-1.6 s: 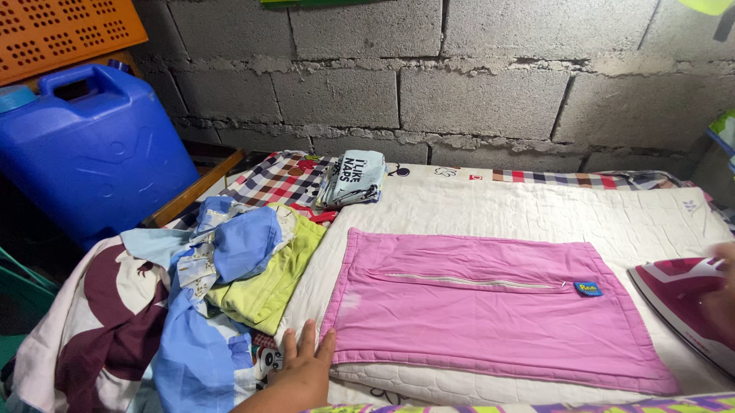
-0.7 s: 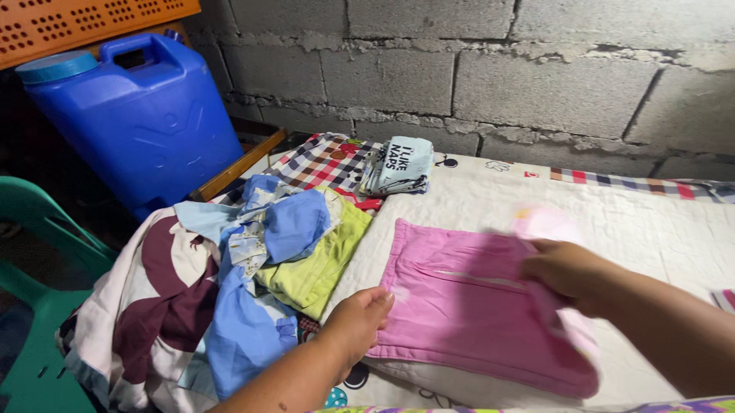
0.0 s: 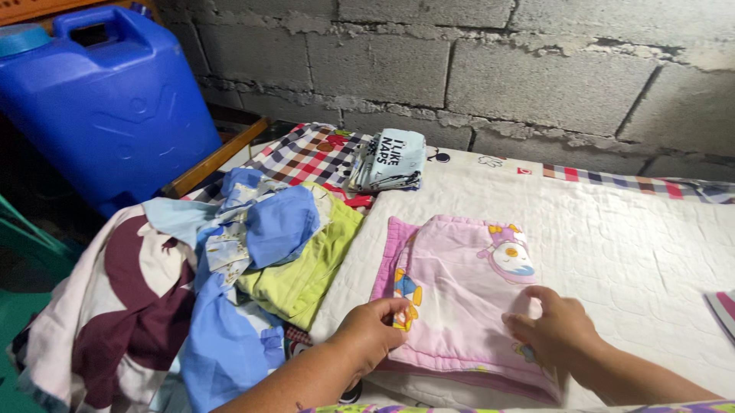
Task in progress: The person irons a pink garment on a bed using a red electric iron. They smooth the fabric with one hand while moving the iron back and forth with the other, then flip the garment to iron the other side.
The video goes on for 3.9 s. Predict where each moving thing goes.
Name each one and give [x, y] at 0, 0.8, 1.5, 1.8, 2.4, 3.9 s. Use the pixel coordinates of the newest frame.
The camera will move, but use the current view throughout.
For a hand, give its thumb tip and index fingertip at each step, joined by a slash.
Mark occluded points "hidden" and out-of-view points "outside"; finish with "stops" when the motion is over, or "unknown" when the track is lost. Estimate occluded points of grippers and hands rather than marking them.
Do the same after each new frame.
pink cartoon-print pillowcase: [465, 298] [435, 271] [517, 227] [546, 290] [552, 345] [574, 366]
red and white electric iron: [724, 312] [724, 312] [724, 312] [724, 312] [724, 312] outside
left hand: [406, 333]/[407, 299] [442, 323]/[445, 283] [418, 196]/[429, 180] [427, 316]/[447, 290] [454, 370]/[433, 345] [442, 393]/[430, 386]
right hand: [507, 319]/[526, 297] [479, 289]/[466, 276] [666, 206]/[671, 197] [684, 345]/[673, 329] outside outside

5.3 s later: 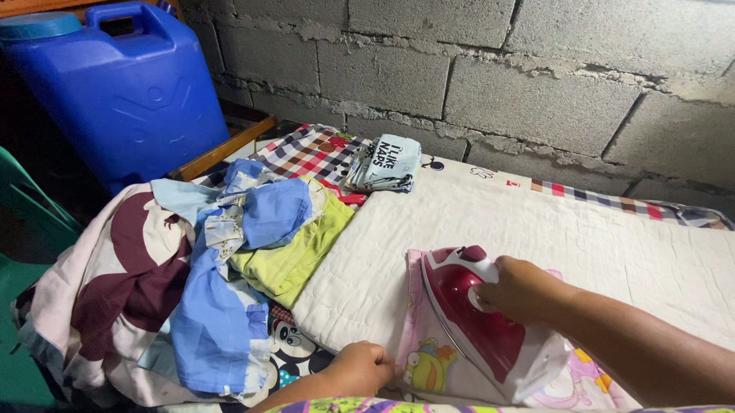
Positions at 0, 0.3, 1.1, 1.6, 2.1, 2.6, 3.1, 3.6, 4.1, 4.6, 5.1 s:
red and white electric iron: [488, 319] [491, 313] [563, 374] [544, 368] [574, 377] [588, 367] [561, 312] [565, 318] [633, 379] [601, 348] [559, 309]
left hand: [399, 373]/[389, 373] [398, 374]/[390, 373] [398, 378]/[387, 376] [393, 373]/[385, 373] [430, 389]/[432, 340] [430, 387]/[439, 355] [438, 383]/[445, 352] [413, 369]/[422, 333] [369, 389]/[361, 312] [358, 387]/[362, 317] [357, 385]/[360, 315]
right hand: [476, 292]/[496, 293] [475, 290]/[492, 291] [566, 377]/[576, 357] [513, 362]/[521, 333] [551, 376]/[563, 352] [576, 379]/[594, 358] [532, 310]/[546, 292] [540, 311]/[556, 292] [612, 375]/[633, 366] [574, 336]/[596, 320] [539, 299]/[555, 285]

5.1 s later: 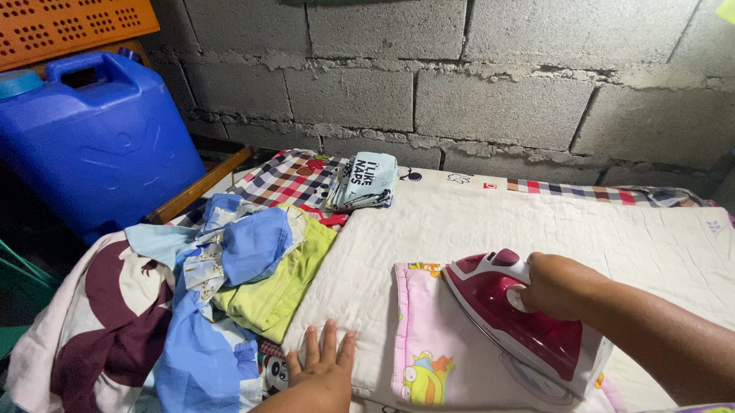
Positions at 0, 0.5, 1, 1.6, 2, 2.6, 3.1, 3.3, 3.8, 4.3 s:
red and white electric iron: [523, 315] [559, 342] [599, 369] [559, 326] [552, 320] [595, 364] [583, 372] [557, 359] [510, 334] [530, 352]
left hand: [350, 412]/[348, 338] [408, 400]/[414, 331] [422, 406]/[436, 365] [415, 410]/[443, 364] [414, 411]/[442, 365] [411, 408]/[440, 366] [420, 403]/[439, 366] [418, 402]/[439, 365] [415, 410]/[431, 362] [405, 383]/[390, 379]
right hand: [519, 302]/[534, 285] [560, 337]/[576, 317] [618, 369]/[637, 360] [559, 310]/[573, 296] [547, 307]/[562, 298] [598, 361]/[626, 350] [588, 369]/[609, 352] [552, 348]/[577, 331] [502, 317]/[518, 299] [523, 338]/[546, 324]

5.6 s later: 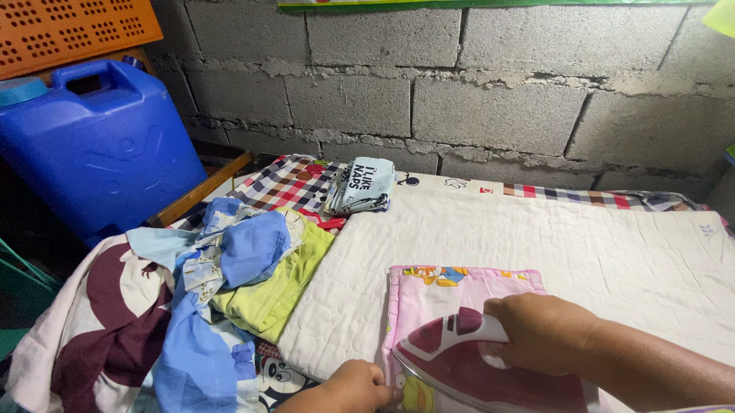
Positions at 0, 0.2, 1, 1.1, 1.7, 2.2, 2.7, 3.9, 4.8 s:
red and white electric iron: [482, 361] [490, 361] [530, 354] [498, 349] [464, 310] [488, 322] [513, 335] [515, 322] [542, 324]
left hand: [398, 397]/[380, 404] [398, 397]/[379, 405] [398, 384]/[381, 395] [396, 382]/[383, 390] [395, 386]/[387, 391] [392, 381]/[382, 389] stops
right hand: [484, 357]/[495, 330] [491, 357]/[502, 328] [527, 345]/[547, 324] [498, 337]/[518, 318] [456, 297]/[475, 277] [478, 309]/[499, 292] [515, 322]/[532, 306] [505, 304]/[529, 290] [544, 312]/[559, 295]

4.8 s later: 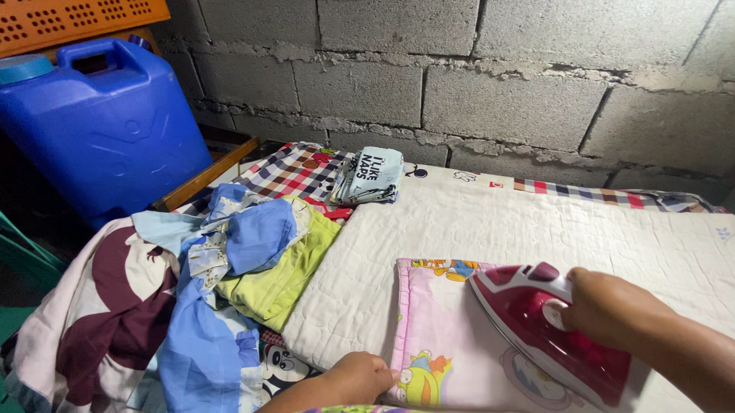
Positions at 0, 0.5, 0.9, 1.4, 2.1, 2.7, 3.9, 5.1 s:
red and white electric iron: [554, 328] [536, 307] [563, 331] [599, 360] [555, 316] [569, 335] [523, 344] [554, 364]
right hand: [557, 316]/[572, 299] [537, 292]/[551, 282] [561, 322]/[583, 310] [617, 362]/[634, 353] [558, 299]/[572, 287] [563, 324]/[586, 317] [514, 327]/[534, 305] [560, 361]/[564, 336]

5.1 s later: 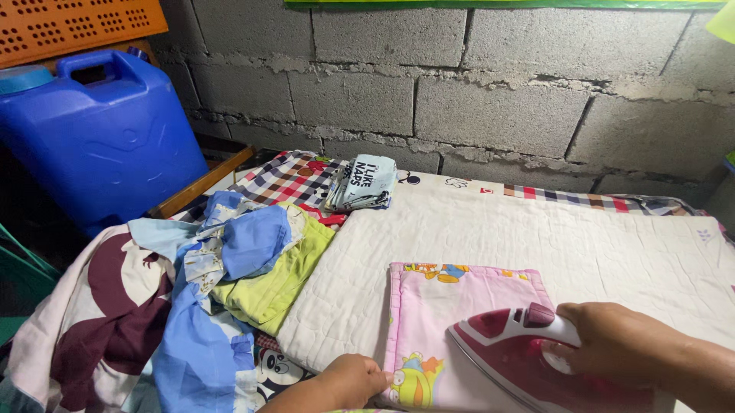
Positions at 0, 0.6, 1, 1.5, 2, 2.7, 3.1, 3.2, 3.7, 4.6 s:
red and white electric iron: [542, 359] [502, 359] [465, 351] [515, 353] [516, 351] [457, 348] [437, 342] [432, 341] [441, 335] [464, 333]
left hand: [390, 379]/[379, 388] [391, 381]/[377, 390] [386, 381]/[372, 391] [388, 380]/[378, 391] [389, 379]/[377, 390] [388, 384]/[377, 388] [384, 388]/[382, 384] [385, 385]/[377, 388] [381, 391]/[384, 384] [398, 394]/[399, 350]
right hand: [547, 356]/[552, 333] [507, 354]/[515, 322] [466, 346]/[476, 319] [518, 345]/[530, 315] [515, 342]/[532, 320] [457, 342]/[472, 318] [435, 332]/[452, 311] [430, 330]/[446, 308] [439, 325]/[453, 306] [463, 320]/[481, 301]

